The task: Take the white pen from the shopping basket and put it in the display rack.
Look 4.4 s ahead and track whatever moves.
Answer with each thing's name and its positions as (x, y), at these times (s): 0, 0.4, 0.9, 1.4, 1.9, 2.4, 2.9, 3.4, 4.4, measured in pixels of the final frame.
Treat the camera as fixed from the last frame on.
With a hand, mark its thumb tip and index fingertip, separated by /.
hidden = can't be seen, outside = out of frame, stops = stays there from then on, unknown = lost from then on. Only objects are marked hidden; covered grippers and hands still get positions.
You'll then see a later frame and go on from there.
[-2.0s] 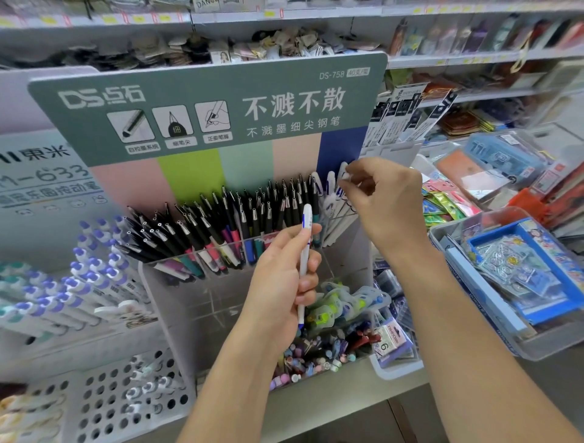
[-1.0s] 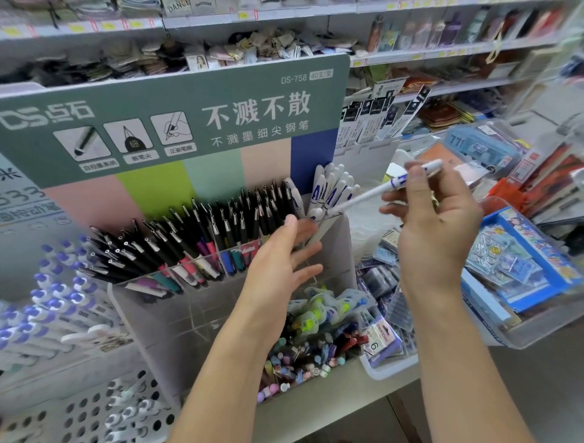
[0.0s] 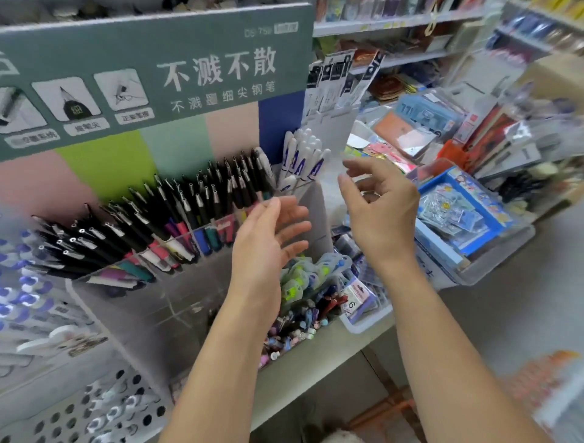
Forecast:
bunch of white pens with blue clips: hidden hidden (543, 401) (543, 401) (543, 401) (549, 405) (553, 405) (551, 407) (551, 389)
left hand: (273, 201)/(298, 201) (539, 314)/(562, 335) outside (557, 413)/(558, 426) (550, 413)/(540, 421) (543, 411)/(530, 414) (546, 400)/(539, 408) (563, 393)/(556, 406) (570, 375)/(556, 378)
right hand: (343, 174)/(344, 161) (577, 353)/(580, 355) outside (527, 410)/(531, 422) (530, 415)/(551, 433) (542, 423)/(554, 436) (563, 428)/(569, 431) (583, 433)/outside (551, 391)/(582, 410)

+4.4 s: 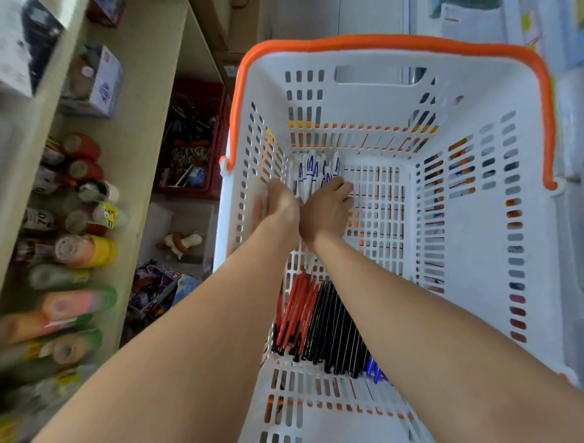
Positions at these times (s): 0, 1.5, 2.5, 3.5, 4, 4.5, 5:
bunch of white pens with blue clips: (315, 183) (329, 308) (333, 324) (323, 338) (334, 345) (339, 372) (277, 368)
left hand: (276, 177)/(280, 186) (354, 290)/(328, 257) (352, 331)/(335, 296) (344, 369)/(345, 340) (354, 377)/(352, 346) (356, 400)/(356, 370) (314, 427)/(295, 413)
right hand: (301, 197)/(340, 182) (305, 339)/(315, 294) (305, 353)/(333, 297) (304, 413)/(321, 339) (331, 241)/(319, 237) (316, 281)/(297, 311) (259, 276)/(242, 318)

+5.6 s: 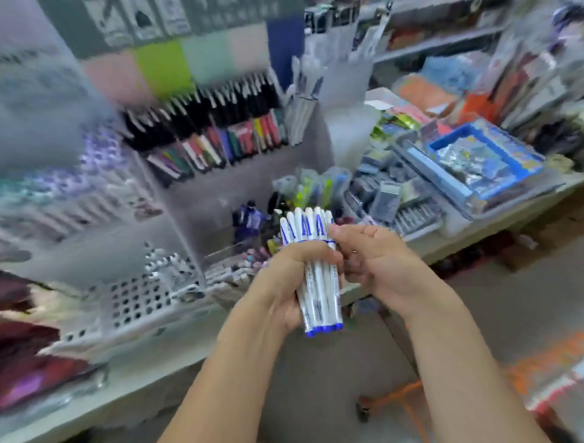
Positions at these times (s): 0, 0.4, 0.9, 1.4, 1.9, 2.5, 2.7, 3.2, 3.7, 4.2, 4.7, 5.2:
bunch of white pens with blue clips: (313, 269) (202, 240) (267, 152) (277, 140) (278, 145) (275, 138) (273, 143) (272, 137) (261, 140) (200, 185) (172, 221) (164, 237)
white pen with blue clip: hidden (232, 227) (359, 40) (299, 94) hidden hidden hidden hidden hidden hidden hidden hidden
white pen with blue clip: hidden hidden hidden hidden (288, 132) (342, 40) (319, 64) hidden hidden hidden hidden hidden
white pen with blue clip: hidden hidden hidden hidden hidden hidden hidden hidden hidden hidden (127, 166) (152, 109)
left hand: (339, 262)/(341, 261) (233, 218)/(241, 209) (287, 135)/(288, 130) (295, 124)/(299, 118) (302, 128)/(299, 120) (300, 109)/(293, 117) (297, 119)/(290, 121) (296, 113)/(290, 112) (286, 120)/(281, 110) (224, 176)/(221, 159) (195, 207)/(193, 197) (191, 213)/(183, 209)
right hand: (319, 228)/(327, 249) (217, 191)/(223, 201) (369, 23)/(372, 29) (296, 89)/(295, 62) (273, 98)/(283, 103) (357, 16)/(357, 19) (326, 44)/(330, 41) (275, 88)/(307, 53) (287, 89)/(320, 53) (204, 147)/(205, 149) (169, 187)/(170, 187) (206, 104)/(207, 97)

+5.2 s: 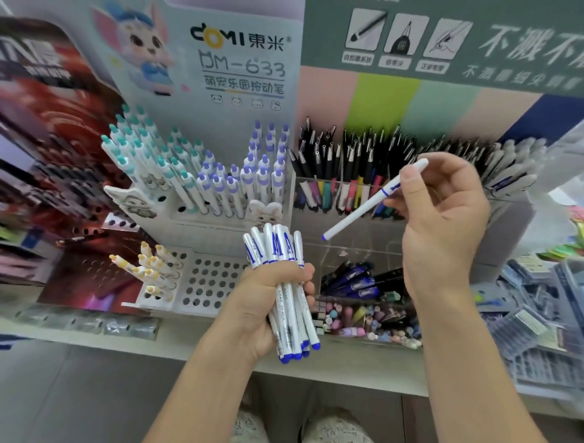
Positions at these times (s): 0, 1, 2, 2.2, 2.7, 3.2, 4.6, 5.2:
bunch of white pens with blue clips: (283, 292) (289, 279) (275, 280) (279, 282) (288, 289) (295, 291) (273, 278) (290, 284)
white pen with blue clip: (375, 199) (320, 210) (320, 210) (320, 210) hidden hidden hidden hidden
white pen with blue clip: hidden hidden (356, 211) (328, 223) (325, 222) hidden hidden hidden
white pen with blue clip: hidden hidden hidden hidden hidden (319, 289) (303, 215) hidden
left hand: (321, 281)/(315, 270) (320, 270)/(320, 254) (316, 260)/(302, 252) (321, 263)/(302, 259) (330, 264)/(312, 265) (338, 267)/(338, 255) (317, 250)/(298, 247) (335, 267)/(327, 252)
right hand: (406, 170)/(413, 164) (314, 218)/(311, 219) (381, 196)/(392, 182) (339, 217)/(343, 208) (344, 213)/(340, 219) (319, 243)/(320, 233) (319, 228)/(316, 203) (313, 242)/(311, 226)

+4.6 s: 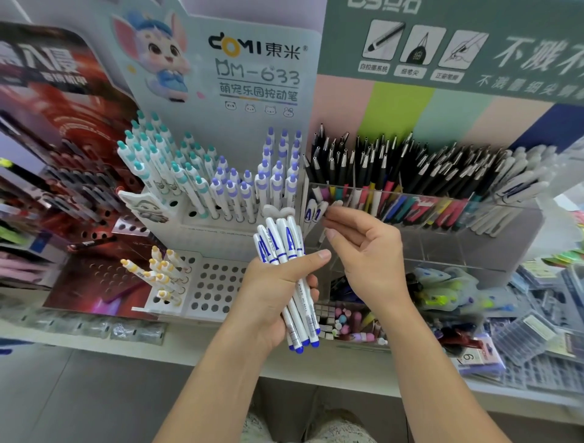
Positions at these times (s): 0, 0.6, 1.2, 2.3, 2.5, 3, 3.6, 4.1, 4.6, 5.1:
bunch of white pens with blue clips: (287, 283) (304, 289) (282, 282) (301, 290) (302, 286) (282, 281) (288, 283) (303, 289) (284, 278) (275, 274)
white pen with blue clip: hidden (325, 289) (365, 219) hidden hidden hidden hidden hidden hidden hidden
white pen with blue clip: hidden hidden hidden (323, 282) (333, 272) (388, 201) (341, 235) hidden hidden hidden
white pen with blue clip: hidden hidden hidden hidden hidden hidden hidden (327, 292) (370, 206) (321, 230)
left hand: (331, 256)/(312, 253) (349, 273)/(340, 258) (308, 245)/(306, 252) (340, 255)/(339, 258) (330, 245)/(337, 253) (312, 250)/(307, 251) (318, 253)/(315, 250) (347, 260)/(348, 260) (315, 245)/(306, 251) (296, 228)/(296, 237)
right hand: (331, 233)/(328, 208) (325, 247)/(324, 232) (379, 206)/(387, 195) (323, 233)/(317, 230) (340, 222)/(333, 218) (414, 190)/(418, 183) (350, 224)/(343, 228) (323, 232)/(321, 239) (419, 184)/(411, 182) (333, 220)/(331, 207)

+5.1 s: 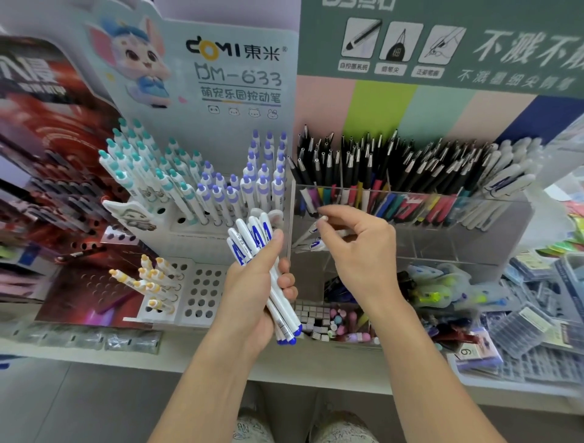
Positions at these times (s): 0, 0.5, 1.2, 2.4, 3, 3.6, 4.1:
bunch of white pens with blue clips: (265, 279) (269, 282) (293, 289) (274, 276) (290, 281) (275, 279) (265, 278)
white pen with blue clip: hidden hidden (313, 274) (306, 232) hidden hidden hidden
white pen with blue clip: hidden hidden hidden hidden hidden (326, 243) (307, 229)
left hand: (284, 231)/(284, 240) (294, 238)/(289, 248) (331, 248)/(338, 255) (298, 242)/(291, 248) (319, 249)/(314, 250) (305, 235)/(311, 244) (279, 220)/(282, 238)
right hand: (322, 221)/(320, 209) (317, 229)/(315, 235) (314, 220)/(309, 227) (317, 224)/(313, 220) (306, 223)/(313, 212) (345, 197)/(340, 200) (316, 224)/(314, 220)

